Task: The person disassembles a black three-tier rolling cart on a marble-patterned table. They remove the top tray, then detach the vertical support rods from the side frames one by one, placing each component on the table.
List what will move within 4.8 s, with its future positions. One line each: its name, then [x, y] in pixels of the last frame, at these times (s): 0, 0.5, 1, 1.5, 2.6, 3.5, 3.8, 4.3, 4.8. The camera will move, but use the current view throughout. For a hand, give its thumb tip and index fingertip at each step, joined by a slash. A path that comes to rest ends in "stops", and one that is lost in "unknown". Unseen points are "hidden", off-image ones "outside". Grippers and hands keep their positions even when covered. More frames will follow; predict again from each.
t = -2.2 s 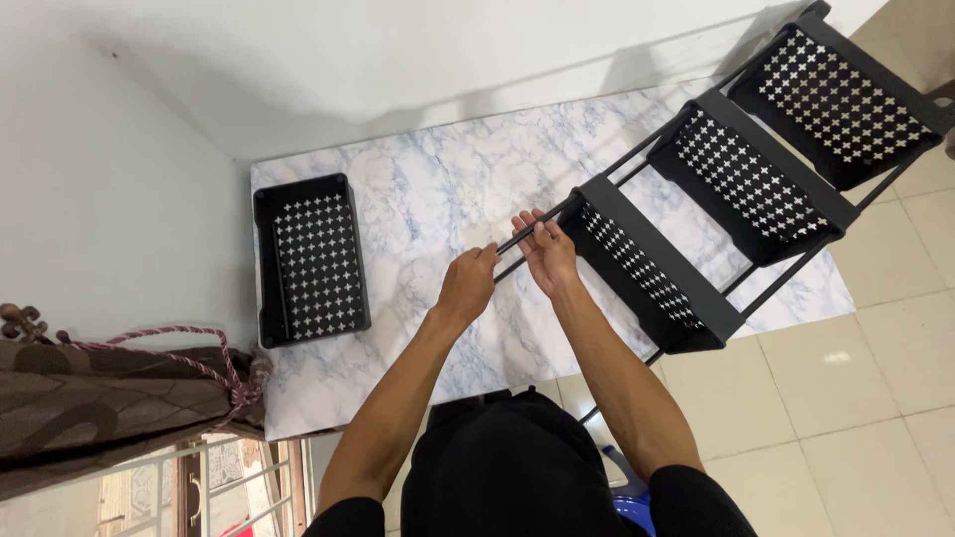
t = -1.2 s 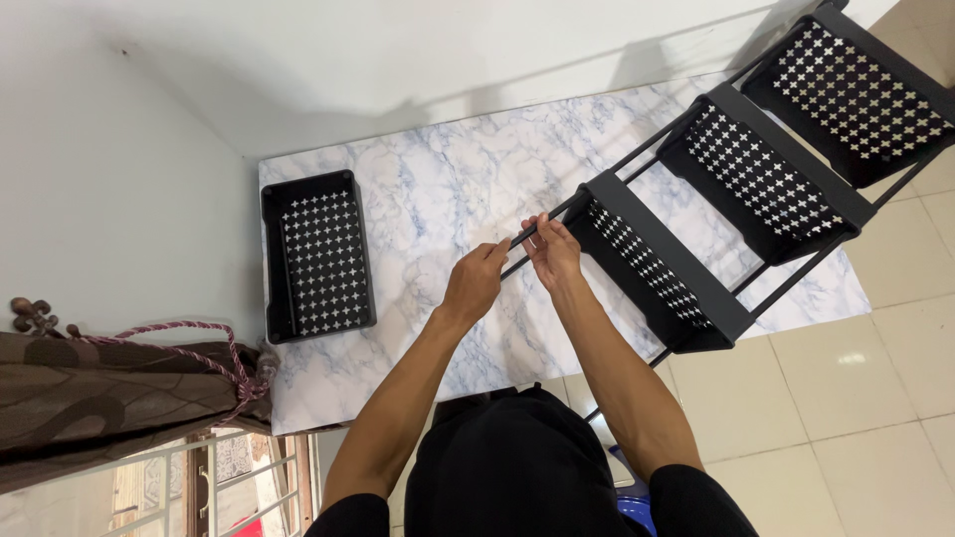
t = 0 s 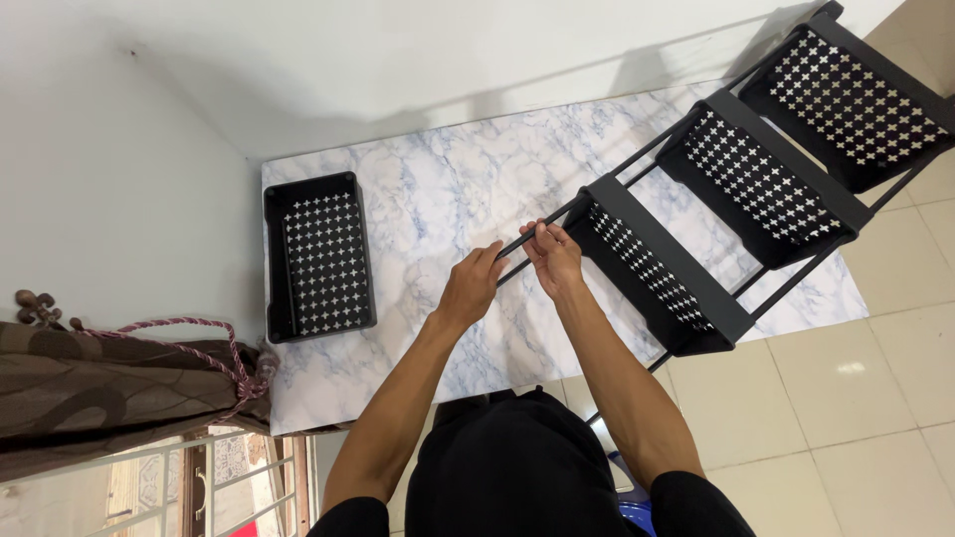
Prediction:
left hand: [504, 262]/[500, 246] [500, 264]/[496, 253] [501, 265]/[494, 260] [500, 264]/[494, 258] [498, 262]/[491, 269] [506, 269]/[500, 263] [502, 265]/[497, 257] [490, 278]/[505, 255] [498, 272]/[501, 251]

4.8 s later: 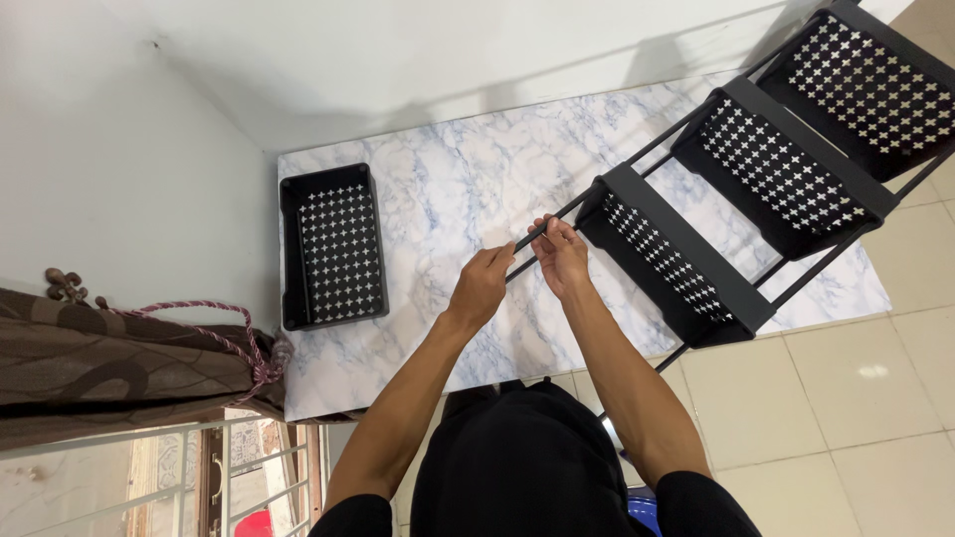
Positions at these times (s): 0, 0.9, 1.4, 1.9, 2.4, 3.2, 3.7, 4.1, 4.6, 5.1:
black support rod: [540, 230] [541, 232] [530, 229] [429, 246] [308, 259] [282, 262] [274, 264] [258, 271] [301, 287] [301, 287]
left hand: [509, 264]/[512, 243] [508, 265]/[513, 248] [490, 274]/[490, 258] [412, 306]/[409, 288] [301, 321]/[300, 316] [276, 306]/[275, 307] [278, 309]/[279, 304] [261, 313]/[264, 303] [356, 324]/[357, 315] [542, 352]/[544, 346]
right hand: [555, 221]/[547, 220] [553, 220]/[550, 226] [532, 231]/[526, 225] [431, 259]/[426, 254] [319, 291]/[320, 293] [290, 273]/[299, 296] [285, 275]/[297, 295] [301, 275]/[308, 292] [430, 280]/[424, 289] [637, 311]/[627, 320]

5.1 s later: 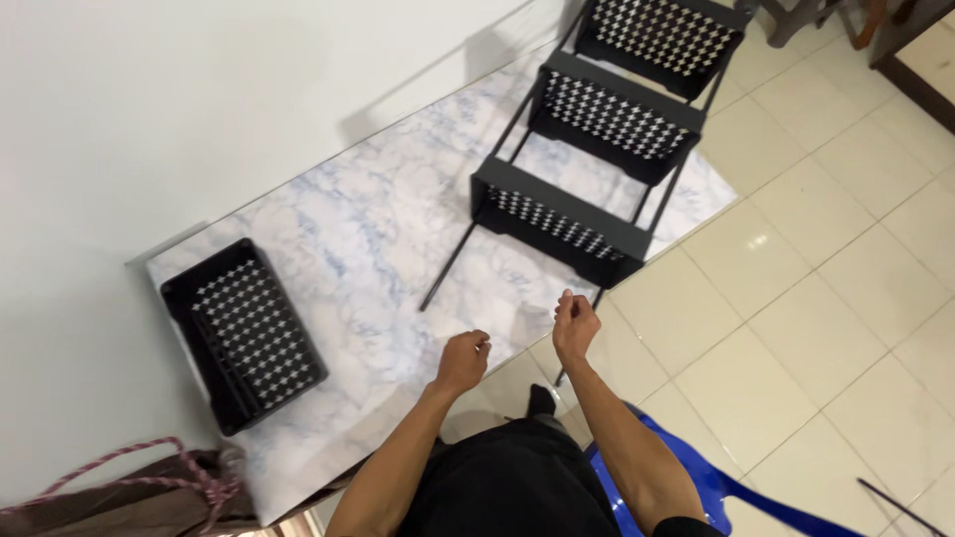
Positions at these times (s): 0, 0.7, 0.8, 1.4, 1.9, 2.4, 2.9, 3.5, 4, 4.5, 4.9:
black three-tier rolling cart: [612, 127] [658, 147] [662, 148] [654, 146] [644, 147] [614, 137] [598, 133] [595, 122] [625, 107] [636, 115] [629, 117]
black support rod: [579, 337] [562, 349] [562, 346] [518, 333] [473, 325] [443, 311] [434, 306] [412, 284] [384, 239] [394, 208] [388, 195]
left hand: [486, 346]/[487, 340] [575, 359]/[569, 336] [576, 358]/[570, 337] [564, 339]/[550, 310] [559, 305]/[543, 285] [517, 284]/[508, 290] [503, 275]/[499, 276] [484, 240]/[479, 245] [477, 170]/[466, 185] [492, 131]/[471, 144] [479, 119]/[462, 103]
right hand: [567, 293]/[560, 303] [618, 297]/[642, 275] [619, 297]/[641, 276] [583, 290]/[609, 267] [558, 294]/[573, 275] [568, 268]/[572, 249] [610, 214]/[655, 188] [613, 179]/[650, 155] [629, 117]/[676, 77] [647, 87]/[678, 59] [632, 96]/[650, 74]

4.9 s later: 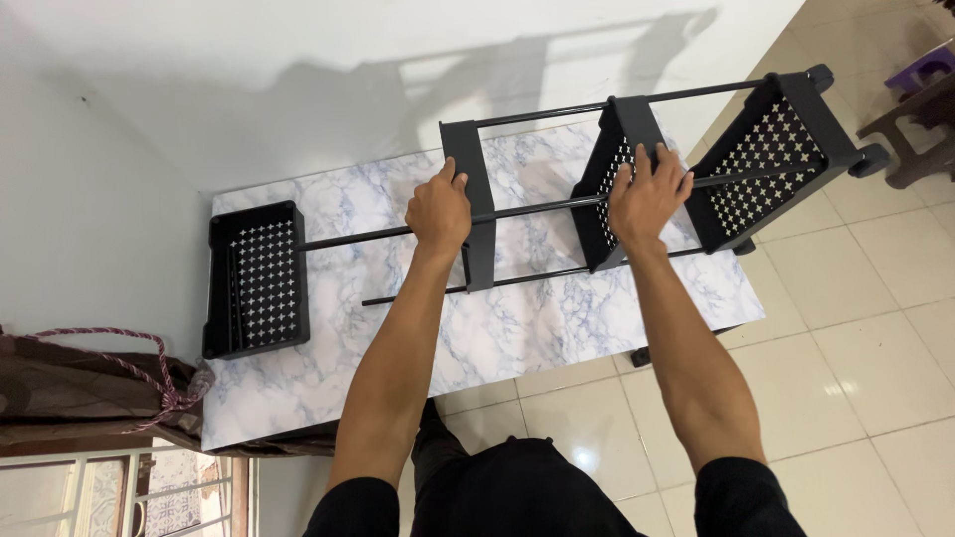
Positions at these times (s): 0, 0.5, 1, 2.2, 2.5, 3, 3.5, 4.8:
black support rod: [382, 234] [390, 243] [388, 253] [401, 259] [391, 268] [389, 262] [391, 257] [383, 266]
left hand: [464, 177]/[451, 160] [471, 185]/[459, 162] [427, 247]/[429, 229] [382, 264]/[382, 266] [394, 276]/[388, 262] [387, 260]/[385, 271] [389, 266]/[381, 269] [389, 272]/[389, 265]
right hand: [623, 166]/[643, 146] [645, 171]/[651, 144] [508, 255]/[499, 275] [471, 245]/[466, 239] [470, 248]/[468, 238] [460, 249]/[455, 237] [464, 241]/[463, 239] [458, 249]/[457, 240]

